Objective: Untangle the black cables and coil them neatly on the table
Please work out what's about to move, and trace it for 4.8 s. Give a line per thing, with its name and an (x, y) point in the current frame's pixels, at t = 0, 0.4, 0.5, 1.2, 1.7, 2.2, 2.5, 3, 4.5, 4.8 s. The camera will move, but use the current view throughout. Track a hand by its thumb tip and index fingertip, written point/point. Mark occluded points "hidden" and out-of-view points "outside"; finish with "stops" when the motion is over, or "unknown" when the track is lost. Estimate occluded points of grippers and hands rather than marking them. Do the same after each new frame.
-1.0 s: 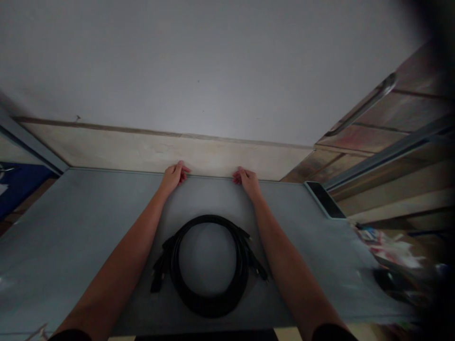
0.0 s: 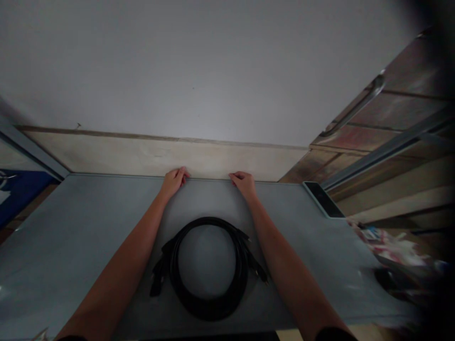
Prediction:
bundle of coiled black cables: (208, 268) (208, 268) (208, 268) (208, 268) (208, 268) (238, 247) (258, 215) (262, 201) (266, 202) (266, 202)
single black HDMI cable: hidden hidden hidden hidden hidden hidden hidden hidden (218, 210) (206, 211)
left hand: (184, 167)/(188, 177) (186, 169)/(189, 177) (186, 169)/(189, 177) (186, 169)/(188, 178) (186, 170)/(188, 178) (190, 177)/(189, 184) (191, 182)/(189, 187) (194, 193)/(195, 197) (194, 191)/(196, 193) (183, 188)/(186, 188)
right hand: (230, 173)/(232, 181) (229, 173)/(232, 182) (230, 173)/(232, 182) (230, 172)/(232, 181) (215, 226)/(215, 217) (255, 218)/(247, 208) (272, 197)/(267, 190) (271, 186)/(271, 182) (234, 184)/(232, 190) (224, 190)/(220, 184)

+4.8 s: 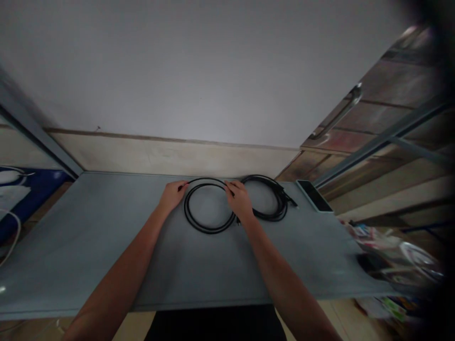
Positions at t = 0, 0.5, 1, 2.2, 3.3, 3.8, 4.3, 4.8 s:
single black HDMI cable: (210, 206) (225, 236) (219, 233) (222, 244) (230, 240) (225, 225) (221, 232) (214, 225)
left hand: (189, 185)/(192, 185) (185, 215)/(185, 219) (174, 179)/(174, 176) (171, 170)/(167, 183) (134, 170)/(144, 177) (190, 186)/(189, 179) (195, 188)/(197, 185) (183, 183)/(181, 185)
right hand: (226, 187)/(223, 182) (233, 216)/(224, 216) (234, 194)/(229, 191) (231, 228)/(223, 230) (244, 192)/(237, 177) (249, 184)/(245, 178) (224, 203)/(216, 198) (230, 190)/(225, 185)

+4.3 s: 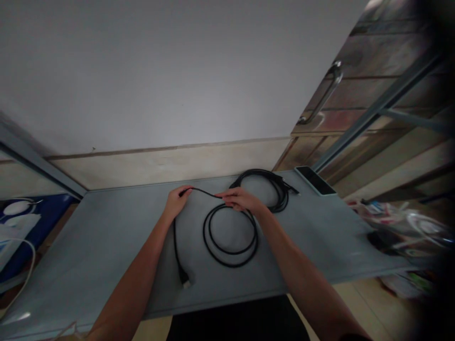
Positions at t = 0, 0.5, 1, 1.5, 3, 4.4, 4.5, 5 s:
single black HDMI cable: (223, 231) (216, 225) (224, 231) (211, 232) (194, 230) (191, 224) (190, 224) (194, 224)
left hand: (193, 191)/(194, 188) (180, 189)/(179, 191) (180, 188)/(182, 189) (193, 196)/(194, 194) (194, 196)/(196, 192) (191, 191)/(192, 186) (196, 196)/(198, 191) (188, 189)/(192, 186)
right hand: (222, 201)/(214, 198) (226, 188)/(222, 183) (226, 198)/(217, 190) (217, 205)/(211, 204) (213, 207)/(208, 205) (220, 196)/(214, 191) (216, 202)/(211, 199) (226, 189)/(220, 180)

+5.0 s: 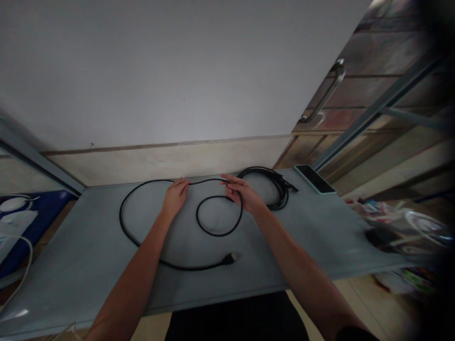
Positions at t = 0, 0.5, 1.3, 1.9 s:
left hand: (189, 186)/(193, 183) (199, 197)/(200, 194) (199, 197)/(200, 192) (205, 203)/(206, 199)
right hand: (227, 187)/(221, 177) (219, 210)/(210, 207) (238, 204)/(230, 204) (246, 197)/(241, 197)

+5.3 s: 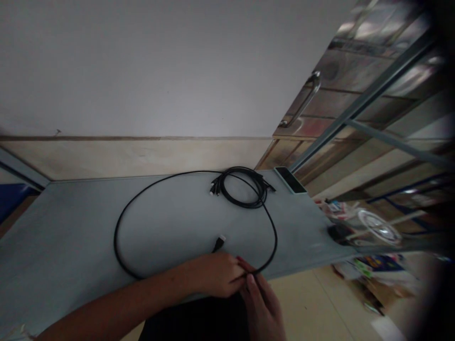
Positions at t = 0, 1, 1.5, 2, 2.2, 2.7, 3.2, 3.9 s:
single black HDMI cable: (196, 224) (189, 237) (181, 241) (196, 234) (198, 230) (193, 232) (182, 234) (176, 230)
left hand: (248, 286)/(246, 287) (213, 329)/(220, 307) outside (212, 304)/(219, 282) (211, 281)/(216, 265) (208, 255)/(215, 252) (177, 202)/(182, 210) (175, 191)/(179, 195)
right hand: (245, 278)/(243, 265) (250, 280)/(242, 278) (214, 308)/(211, 327) (247, 276)/(242, 273) (256, 264)/(243, 264) (229, 263)/(222, 259) (243, 218)/(241, 214) (210, 179)/(207, 176)

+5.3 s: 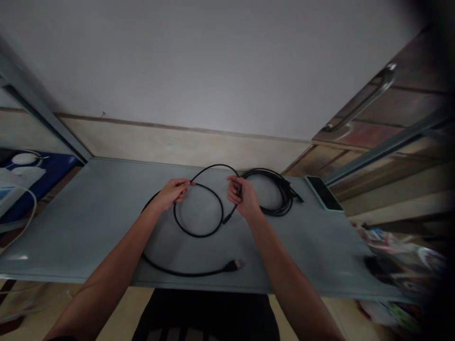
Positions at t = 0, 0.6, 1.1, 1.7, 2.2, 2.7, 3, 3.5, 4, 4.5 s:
single black HDMI cable: (194, 217) (195, 223) (204, 219) (211, 210) (209, 210) (208, 213) (206, 228) (211, 228) (210, 234) (211, 223)
left hand: (193, 182)/(194, 185) (193, 187)/(195, 190) (199, 186)/(202, 189) (202, 194)/(201, 182) (197, 181)/(195, 183) (192, 178)/(194, 179) (200, 186)/(200, 188) (204, 183)/(206, 187) (207, 194)/(203, 202) (202, 188)/(205, 191)
right hand: (236, 178)/(229, 179) (233, 177)/(229, 183) (247, 171)/(240, 176) (256, 178)/(250, 181) (232, 176)/(229, 175) (230, 177)/(228, 185) (212, 195)/(208, 188) (209, 193)/(207, 188) (209, 198)/(205, 194) (221, 189)/(219, 188)

